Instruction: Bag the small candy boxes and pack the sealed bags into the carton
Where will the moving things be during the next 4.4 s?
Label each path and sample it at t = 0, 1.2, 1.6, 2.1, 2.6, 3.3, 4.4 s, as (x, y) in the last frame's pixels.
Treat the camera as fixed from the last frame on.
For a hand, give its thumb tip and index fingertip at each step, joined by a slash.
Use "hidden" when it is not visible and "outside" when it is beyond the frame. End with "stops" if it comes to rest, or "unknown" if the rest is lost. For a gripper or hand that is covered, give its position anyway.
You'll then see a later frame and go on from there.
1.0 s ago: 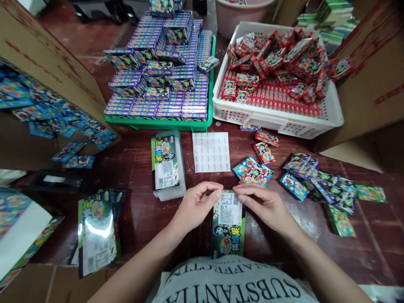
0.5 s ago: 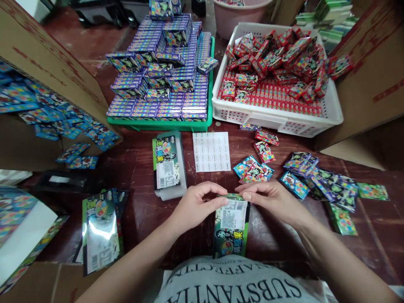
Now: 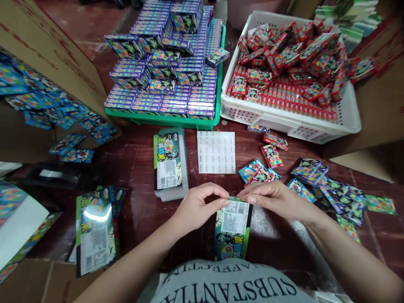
clear candy package with green card: (232, 229) (235, 226) (238, 232) (222, 187) (243, 239) (236, 239) (242, 242)
left hand: (228, 203)/(228, 201) (234, 200)/(234, 197) (239, 204)/(238, 202) (201, 182)/(190, 158) (235, 231)/(228, 197) (229, 210)/(226, 199) (239, 220)/(237, 214)
right hand: (250, 204)/(241, 207) (252, 199)/(236, 173) (249, 201)/(239, 176) (279, 219)/(309, 189) (275, 215)/(290, 189) (259, 216)/(281, 185) (276, 233)/(271, 204)

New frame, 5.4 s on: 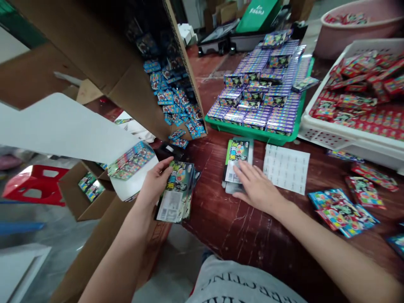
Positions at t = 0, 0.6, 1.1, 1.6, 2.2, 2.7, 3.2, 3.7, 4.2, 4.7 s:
clear candy package with green card: (176, 190) (221, 173) stops
clear candy package with green card: (237, 162) (277, 208) (329, 254) (293, 231) (298, 233) (287, 231) stops
red candy box: (383, 212) (383, 212) (383, 212) (383, 212) (370, 212) outside outside outside outside outside
blue candy box: outside outside outside outside outside outside outside (349, 250) (376, 255) (375, 257)
blue candy box: (325, 199) (325, 199) (325, 199) (325, 199) (325, 199) (334, 191) (320, 210) (318, 235) (317, 225) (317, 225)
blue candy box: (359, 221) (359, 221) (359, 221) (359, 221) (359, 221) (359, 221) (359, 221) (359, 221) (359, 221) (370, 218)
left hand: (175, 165)/(173, 157) (289, 204)/(288, 191) (339, 283)/(338, 246) (301, 224)/(295, 220) (276, 230)/(311, 233) (318, 209)/(364, 216) (331, 222)/(354, 204) (326, 250)/(347, 224) (324, 242)/(341, 217) (354, 216)/outside
right hand: (234, 191)/(233, 168) (286, 253)/(285, 213) (377, 274)/(363, 269) (311, 230)/(301, 227) (326, 212)/(377, 183) (397, 269)/outside outside (354, 271)/(362, 232) (392, 280)/outside outside

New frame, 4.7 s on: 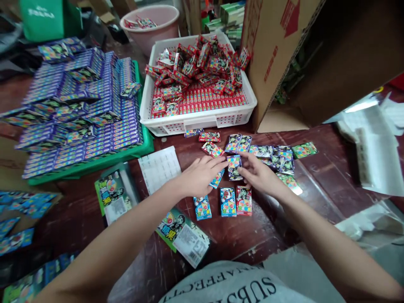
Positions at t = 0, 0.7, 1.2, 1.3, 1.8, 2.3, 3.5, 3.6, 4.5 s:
clear candy package with green card: (182, 236) (182, 236) (182, 236) (182, 236) (182, 236) (182, 236) (182, 236) (182, 236) (194, 247)
red candy box: (244, 201) (244, 201) (244, 201) (244, 201) (244, 201) (260, 203) hidden hidden (272, 201)
blue candy box: (217, 178) (205, 174) (200, 173) stops
purple candy box: (234, 167) (216, 163) stops
purple candy box: (233, 143) (233, 143) (234, 143) (234, 148) (210, 203) (219, 210) (213, 198) stops
purple candy box: (244, 144) (244, 144) (246, 145) (247, 146) (237, 162) stops
purple candy box: hidden hidden hidden hidden hidden hidden (248, 200) (248, 200) (245, 219)
left hand: (209, 184)/(228, 164) (208, 182)/(204, 158) (229, 212)/(227, 174) (232, 221)/(231, 181) (200, 219)/(198, 183) (230, 230)/(233, 192) (194, 240)/(199, 198) (180, 251)/(195, 217) (213, 266)/(211, 225)
right hand: (240, 169)/(238, 154) (227, 171)/(221, 174) (233, 153)/(236, 126) (233, 163)/(242, 131) (216, 213)/(210, 189) (253, 215)/(254, 179) (246, 220)/(240, 170) (243, 227)/(237, 178) (235, 229)/(234, 198)

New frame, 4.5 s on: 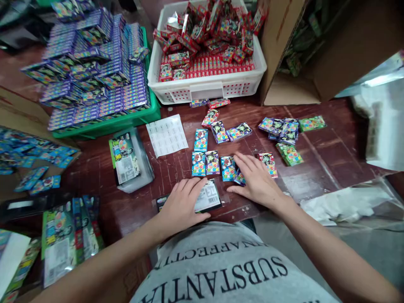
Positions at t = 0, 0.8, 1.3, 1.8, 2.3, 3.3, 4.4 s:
clear candy package with green card: (193, 199) (198, 198) (199, 197) (204, 197) (207, 194) (212, 193) (219, 184)
blue candy box: (228, 168) (232, 198) (230, 193) hidden hidden hidden hidden
purple candy box: (240, 174) (242, 198) (241, 187) (237, 191) hidden hidden hidden
green candy box: (290, 154) (290, 154) (290, 154) (290, 154) (289, 153) (288, 152) (220, 155)
left hand: (208, 213)/(209, 181) (215, 212)/(217, 179) (219, 213)/(220, 179) (224, 214)/(226, 179) (226, 203)/(239, 183) (228, 199)/(239, 176) (214, 170)/(202, 142)
right hand: (230, 185)/(232, 159) (238, 209)/(229, 189) (246, 205)/(236, 179) (242, 209)/(230, 185) (271, 179)/(264, 152) (273, 163)/(287, 136) (225, 151)/(216, 141)

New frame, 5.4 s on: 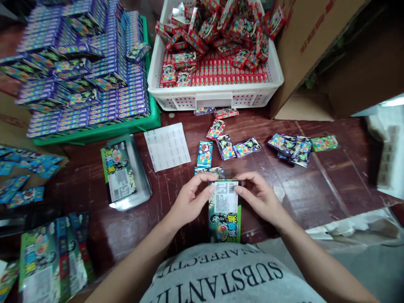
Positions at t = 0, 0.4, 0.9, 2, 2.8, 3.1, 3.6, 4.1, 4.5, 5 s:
clear candy package with green card: (225, 213) (220, 216) (220, 221) (186, 211) (187, 207) (185, 207) (185, 210) (182, 215) (188, 194) (185, 237)
white sticker sheet: (167, 147) (167, 147) (167, 147) (174, 162) stops
left hand: (214, 189)/(216, 183) (212, 186)/(214, 185) (217, 193)/(218, 189) (175, 190)/(175, 187) (175, 189)/(176, 187) (174, 190)/(175, 188) (177, 191)/(177, 186) (165, 199)/(168, 179) (169, 224)/(157, 202) (182, 225)/(176, 195)
right hand: (239, 188)/(240, 178) (235, 192)/(230, 186) (234, 190)/(232, 191) (158, 146)/(161, 146) (152, 166)/(142, 159) (178, 182)/(166, 175) (180, 182)/(171, 174) (203, 191)/(195, 158) (222, 188)/(245, 161) (204, 210)/(194, 175)

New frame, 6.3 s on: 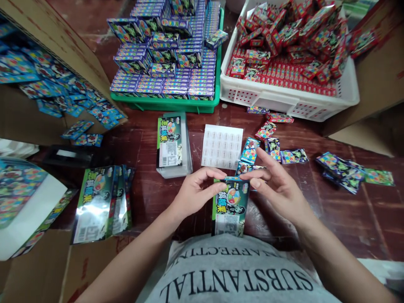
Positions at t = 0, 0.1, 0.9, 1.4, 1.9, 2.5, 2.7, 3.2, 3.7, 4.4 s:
clear candy package with green card: (230, 206) (230, 206) (219, 210) (97, 212) (96, 200) stops
clear candy package with green card: (169, 141) (169, 141) (169, 141) (170, 145) (206, 186) (231, 214) (218, 185) (208, 197) (214, 196) (217, 192)
blue candy box: (244, 168) (244, 168) (244, 168) (244, 168) (244, 168) (244, 168) (244, 168) (244, 175) (246, 178) (254, 195)
purple candy box: (258, 174) (258, 174) (258, 174) (258, 174) (258, 174) (258, 174) (258, 176) (260, 181) (261, 186) (271, 205)
left hand: (224, 186)/(224, 182) (225, 185)/(226, 181) (226, 212)/(203, 170) (110, 192)/(68, 172) (210, 175)/(212, 162) (238, 228)/(238, 202) (228, 180)/(226, 173) (209, 207)/(200, 191) (220, 213)/(242, 194) (239, 214)/(237, 179)
right hand: (254, 182)/(258, 150) (256, 184)/(253, 163) (217, 180)/(218, 176) (169, 180)/(160, 164) (215, 205)/(211, 169) (261, 219)/(254, 222) (257, 182)/(251, 162) (242, 193)/(243, 173) (250, 197)/(250, 172) (259, 212)/(258, 189)

